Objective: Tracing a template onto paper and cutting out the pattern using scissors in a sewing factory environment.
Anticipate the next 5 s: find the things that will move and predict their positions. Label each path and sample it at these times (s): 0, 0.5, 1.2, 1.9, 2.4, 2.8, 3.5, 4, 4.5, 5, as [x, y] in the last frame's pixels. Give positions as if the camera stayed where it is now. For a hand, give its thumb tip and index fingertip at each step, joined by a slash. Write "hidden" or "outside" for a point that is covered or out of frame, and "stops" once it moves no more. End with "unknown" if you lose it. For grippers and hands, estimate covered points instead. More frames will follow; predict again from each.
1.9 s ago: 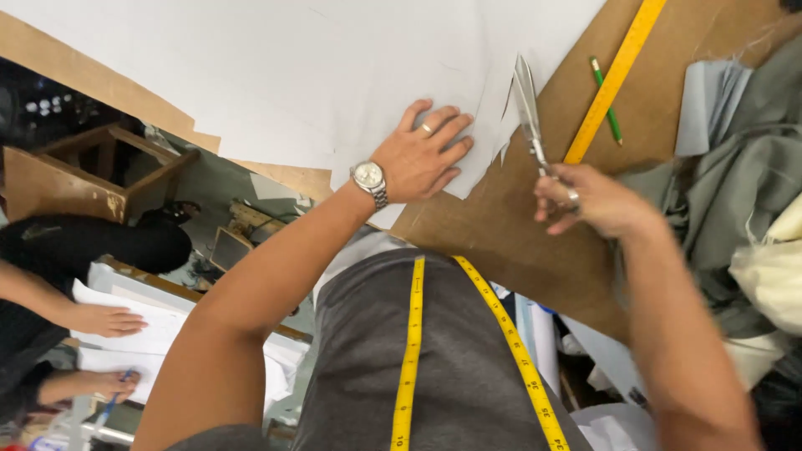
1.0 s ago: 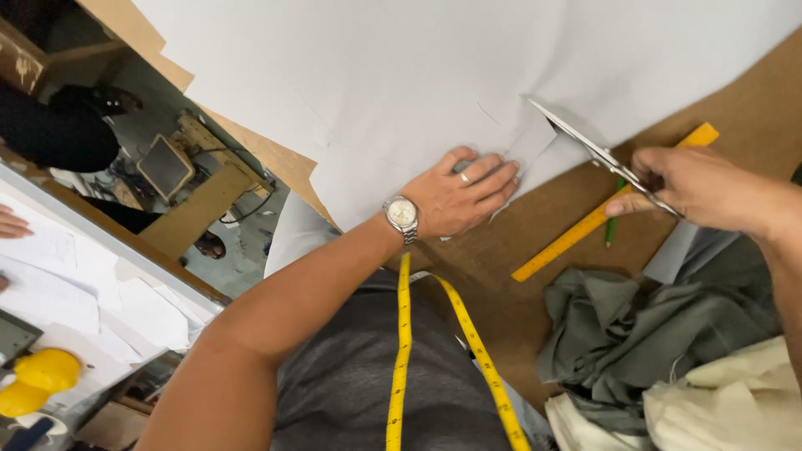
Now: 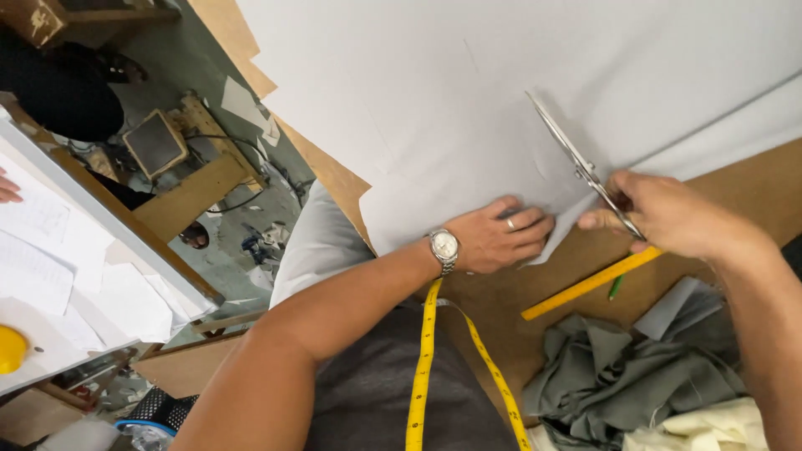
large metal scissors: [584, 168] [544, 116] [489, 39] outside outside outside [569, 35] [652, 179] [584, 309] [552, 275]
large white offcut: hidden hidden hidden hidden hidden hidden outside [638, 141] [665, 132] [687, 124]
left hand: [524, 247]/[541, 237] [527, 246]/[537, 241] [392, 89]/[404, 38] [378, 56]/[391, 23] [385, 64]/[394, 31] [387, 78]/[395, 40] outside [601, 135]/[628, 58] unknown
right hand: [576, 225]/[610, 220] [538, 172]/[569, 172] [473, 99]/[505, 111] outside outside outside [505, 64]/[565, 44] [600, 184]/[640, 169] [529, 320]/[542, 302] [521, 309]/[531, 310]

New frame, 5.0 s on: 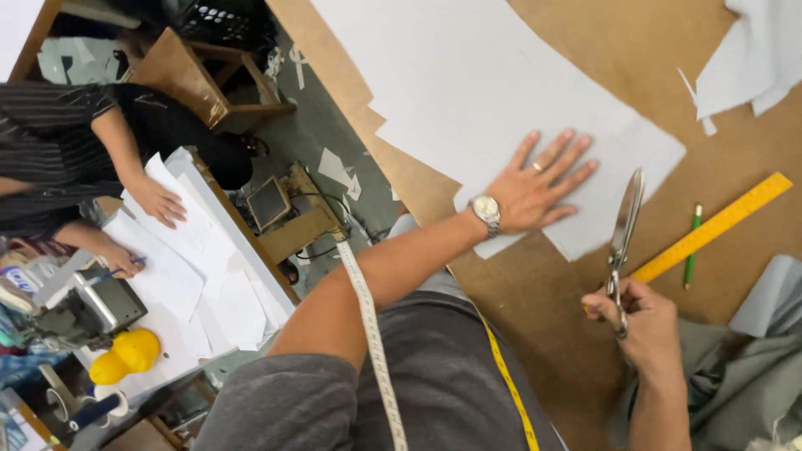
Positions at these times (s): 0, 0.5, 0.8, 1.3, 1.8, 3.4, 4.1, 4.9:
large metal scissors: [618, 257] [537, 286] [559, 295] [541, 271] [579, 291] [582, 278] [548, 277] [586, 288]
large white pattern sheet: [482, 88] [482, 88] [482, 88] [539, 162] [541, 170] [536, 149] [544, 165] [538, 171]
left hand: [582, 207]/[598, 155] [434, 164]/[432, 141] [480, 239]/[475, 229] [498, 233]/[491, 222] [493, 221]/[493, 213] unknown
right hand: [589, 296]/[600, 297] [535, 327]/[555, 334] [560, 335]/[577, 345] [542, 313]/[561, 318] [583, 334]/[592, 326] [577, 320]/[597, 304] [557, 322]/[571, 315] [581, 319]/[602, 282]

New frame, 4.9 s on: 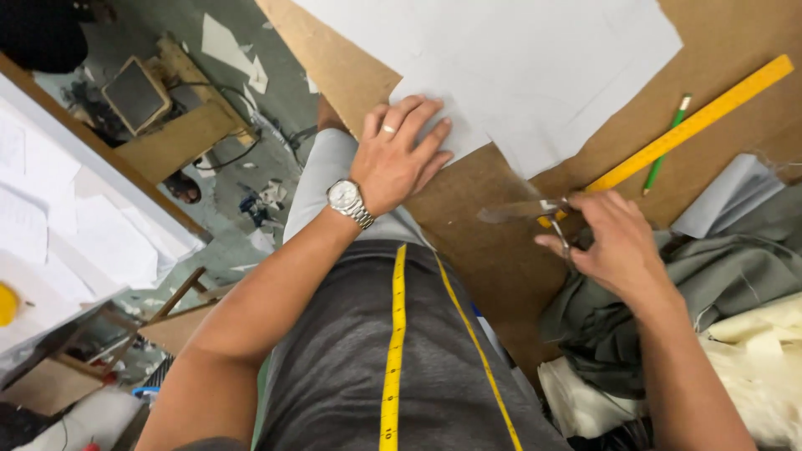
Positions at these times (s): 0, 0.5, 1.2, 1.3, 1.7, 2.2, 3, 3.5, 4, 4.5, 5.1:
large metal scissors: [546, 209] [507, 203] [486, 167] [488, 166] [476, 145] [466, 122] [444, 83] [425, 52] [415, 27] outside outside
large white pattern sheet: [514, 56] [528, 61] [525, 50] [522, 46] [517, 39] [509, 21] outside outside outside outside outside
left hand: [451, 146]/[444, 123] [446, 129]/[439, 129] [438, 132]/[432, 136] [437, 132]/[431, 135] [434, 135]/[429, 137] [426, 140]/[420, 142] [366, 4]/[367, 14] [371, 5]/[366, 5] [362, 3]/[363, 8] [354, 6]/[361, 17] [364, 14]/[366, 16]
right hand: [538, 244]/[564, 202] [508, 248]/[530, 239] [482, 215]/[498, 211] [485, 214]/[503, 212] [474, 198]/[492, 195] [464, 172]/[485, 177] [444, 140]/[468, 139] [426, 112]/[446, 112] [403, 80]/[434, 88] [365, 14]/[402, 32] outside

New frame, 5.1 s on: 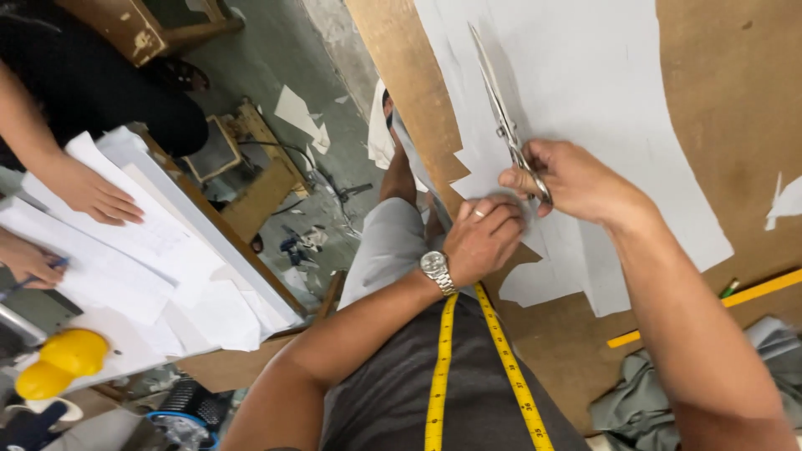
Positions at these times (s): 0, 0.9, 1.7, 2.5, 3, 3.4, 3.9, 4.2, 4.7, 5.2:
large metal scissors: [508, 130] [464, 28] outside [557, 336] [572, 352] [567, 327] [554, 301] [548, 291] [547, 281] [540, 253]
large white pattern sheet: [576, 113] [567, 66] [550, 90] [603, 235] [603, 235] [603, 235] [616, 236] [619, 241] [611, 229] [603, 203]
left hand: [525, 229]/[521, 224] [523, 254]/[523, 233] [525, 259]/[522, 240] [479, 208]/[477, 200] [515, 288]/[511, 268] [438, 266]/[436, 256] [531, 250]/[531, 247] [525, 245]/[528, 247] [522, 244]/[524, 253] [523, 250]/[517, 249]
right hand: [499, 175]/[521, 185] [448, 80]/[480, 102] outside [543, 371]/[556, 376] [567, 386]/[586, 391] [569, 365]/[577, 367] [554, 337]/[557, 339] [542, 327]/[559, 328] [538, 318]/[560, 320] [530, 289]/[548, 290]

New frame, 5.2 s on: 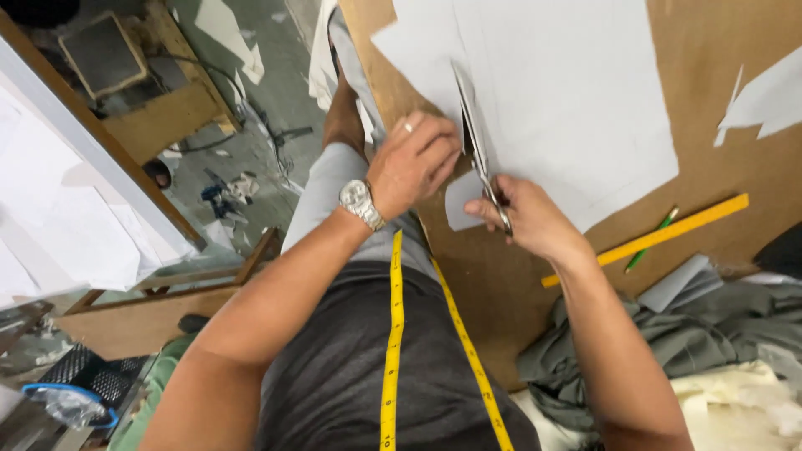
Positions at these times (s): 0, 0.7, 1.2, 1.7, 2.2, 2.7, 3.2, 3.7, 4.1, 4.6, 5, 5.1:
large metal scissors: [481, 163] [467, 98] [454, 54] outside outside outside outside outside [466, 215] [365, 148] [399, 103] [413, 103]
large white pattern sheet: [558, 88] [547, 34] outside outside outside outside outside [511, 9] stops
left hand: [461, 146]/[454, 146] [457, 142]/[450, 139] [421, 45]/[430, 13] [412, 37]/[421, 14] [408, 41]/[416, 16] [407, 82]/[419, 36] [392, 101]/[406, 57] outside outside outside [485, 63]/[499, 77] [487, 64]/[498, 78]
right hand: [466, 204]/[486, 211] [451, 148]/[473, 162] [431, 112]/[459, 129] [415, 44]/[446, 70] outside outside outside outside [422, 239]/[433, 251] [338, 159]/[300, 129] [374, 95]/[335, 54] [400, 85]/[360, 47]

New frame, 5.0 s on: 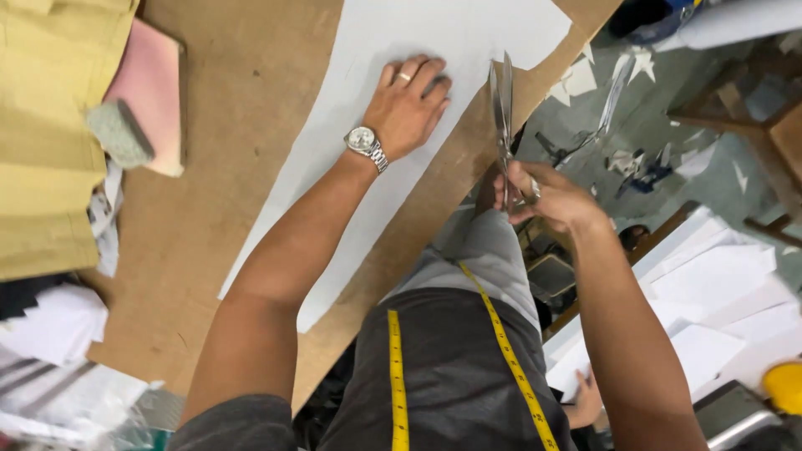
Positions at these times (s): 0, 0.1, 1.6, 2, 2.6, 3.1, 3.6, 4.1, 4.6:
large metal scissors: [505, 140] [500, 133] [510, 67] [524, 67] [560, 85] [539, 61] [536, 45] [514, 17] outside
left hand: [447, 101]/[448, 83] [446, 97]/[449, 82] [443, 97]/[452, 80] [443, 93]/[452, 76] outside outside outside outside outside
right hand: [511, 166]/[498, 190] [498, 156]/[486, 180] [491, 92]/[504, 126] [506, 98]/[526, 128] [544, 125]/[588, 140] [516, 96]/[549, 115] [521, 84]/[554, 95] [481, 47]/[509, 79] outside/[490, 41]

